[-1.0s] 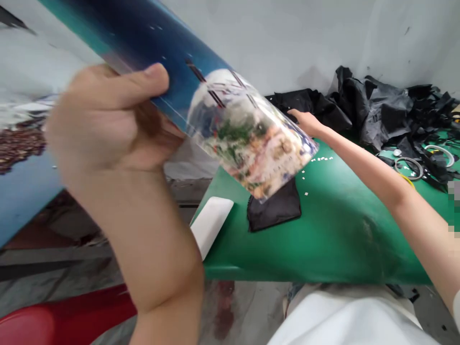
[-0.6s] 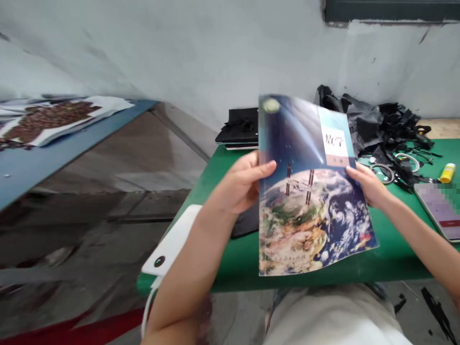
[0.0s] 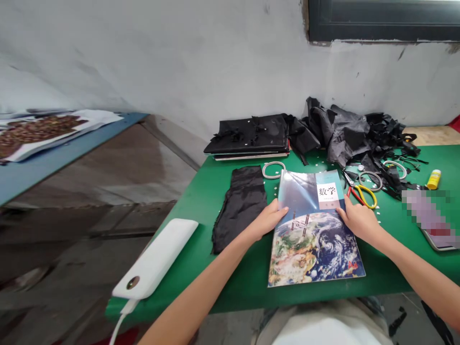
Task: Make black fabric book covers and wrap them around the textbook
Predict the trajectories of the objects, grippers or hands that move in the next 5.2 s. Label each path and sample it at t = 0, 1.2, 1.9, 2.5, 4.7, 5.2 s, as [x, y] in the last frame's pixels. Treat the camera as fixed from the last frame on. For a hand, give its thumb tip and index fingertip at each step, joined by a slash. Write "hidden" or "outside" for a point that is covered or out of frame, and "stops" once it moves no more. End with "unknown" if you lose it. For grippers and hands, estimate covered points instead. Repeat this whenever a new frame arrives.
math textbook with Earth cover: [313, 225] [323, 228] stops
large black fabric sheet: [346, 132] [346, 132] [341, 130] [327, 156] [330, 168] [311, 204]
left hand: [290, 207]/[288, 205] [317, 192]/[317, 178] [315, 192]/[316, 179] [316, 196]/[320, 194] [206, 158]/[214, 164] [247, 159]/[243, 164]
right hand: [339, 209]/[345, 196] [345, 206]/[348, 197] [351, 143]/[349, 142] [299, 193]/[303, 203] unknown

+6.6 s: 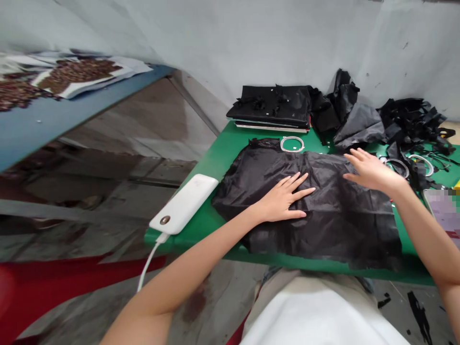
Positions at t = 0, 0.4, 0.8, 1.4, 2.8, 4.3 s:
large black fabric sheet: [316, 206] [308, 201] [308, 200] [308, 201] [307, 203] [303, 204]
left hand: [306, 215]/[314, 189] [301, 210]/[309, 184] [295, 214]/[305, 182] [320, 182]/[322, 165] [313, 183]/[317, 166] [313, 184]/[317, 167]
right hand: [344, 174]/[343, 155] [333, 181]/[333, 165] [341, 175]/[345, 160] [341, 175]/[347, 158] [339, 188]/[341, 169] [380, 244]/[394, 261]

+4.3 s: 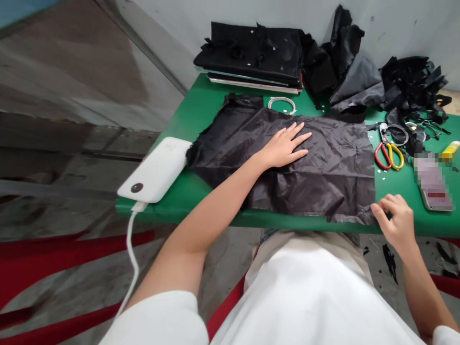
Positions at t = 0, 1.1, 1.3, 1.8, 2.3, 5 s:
left hand: [305, 152]/[310, 134] [320, 156]/[321, 135] [320, 157]/[321, 136] [316, 157]/[318, 136] [299, 154]/[286, 154] unknown
right hand: [370, 204]/[381, 219] [390, 205]/[398, 206] [356, 190]/[357, 176] [339, 190]/[343, 168] [338, 188]/[343, 167] unknown

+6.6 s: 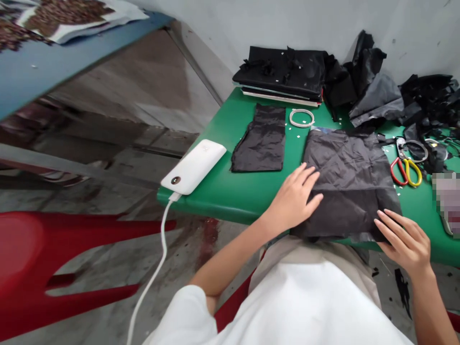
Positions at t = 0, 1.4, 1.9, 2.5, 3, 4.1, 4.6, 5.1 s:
math textbook with Earth cover: hidden [340, 177] [339, 178] [339, 177] [336, 177] [325, 167] hidden hidden
large black fabric sheet: [346, 184] [279, 183] [283, 191] [279, 178] [274, 169] [269, 173] [263, 171] [317, 196]
left hand: [321, 195]/[319, 175] [218, 182]/[207, 151] [281, 183]/[280, 150] [243, 141]/[226, 129] [297, 180]/[288, 194] [292, 182]/[296, 167] unknown
right hand: [378, 234]/[373, 223] [360, 212]/[370, 192] [361, 210]/[369, 191] [361, 210]/[367, 192] [360, 216]/[367, 195] [369, 186]/[376, 171] [352, 162]/[346, 155] [352, 151]/[353, 149]

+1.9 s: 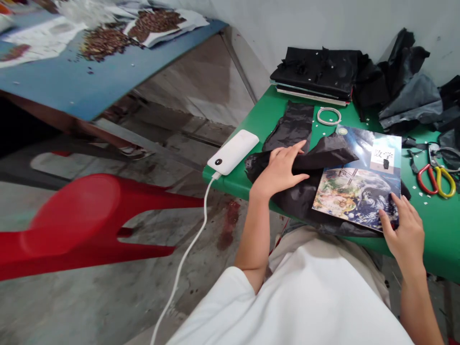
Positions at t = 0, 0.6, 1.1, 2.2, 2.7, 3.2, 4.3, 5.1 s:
math textbook with Earth cover: [361, 177] [360, 176] [358, 175] [348, 164] hidden hidden [354, 179] [363, 179]
large black fabric sheet: [305, 182] [301, 170] [300, 160] [294, 165] [289, 162] [336, 192] [301, 164] [309, 167]
left hand: [305, 175]/[307, 144] [274, 133]/[262, 121] [320, 174]/[310, 186] [315, 175]/[319, 161] unknown
right hand: [381, 211]/[391, 194] [380, 211]/[389, 195] [378, 217]/[388, 198] [391, 189]/[401, 175] [376, 162]/[370, 155] [378, 151]/[379, 150] [375, 135]/[380, 128] [399, 136]/[402, 141]

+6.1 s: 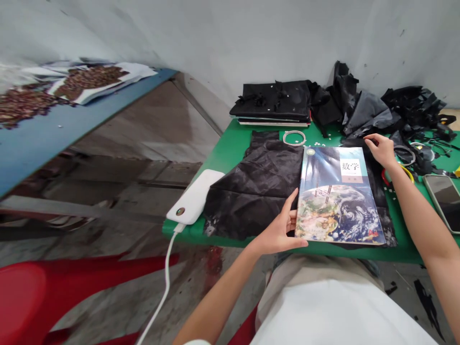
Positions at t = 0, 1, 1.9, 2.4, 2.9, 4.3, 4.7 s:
left hand: [310, 243]/[294, 190] [311, 237]/[301, 197] [307, 235]/[300, 201] [316, 235]/[306, 205] [317, 234]/[307, 204] [239, 199]/[236, 202] [284, 177]/[284, 186]
right hand: [365, 140]/[363, 140] [363, 208]/[366, 189] [368, 242]/[391, 222] [380, 245]/[381, 247] [384, 244]/[383, 247] [353, 235]/[350, 212] [352, 235]/[351, 213]

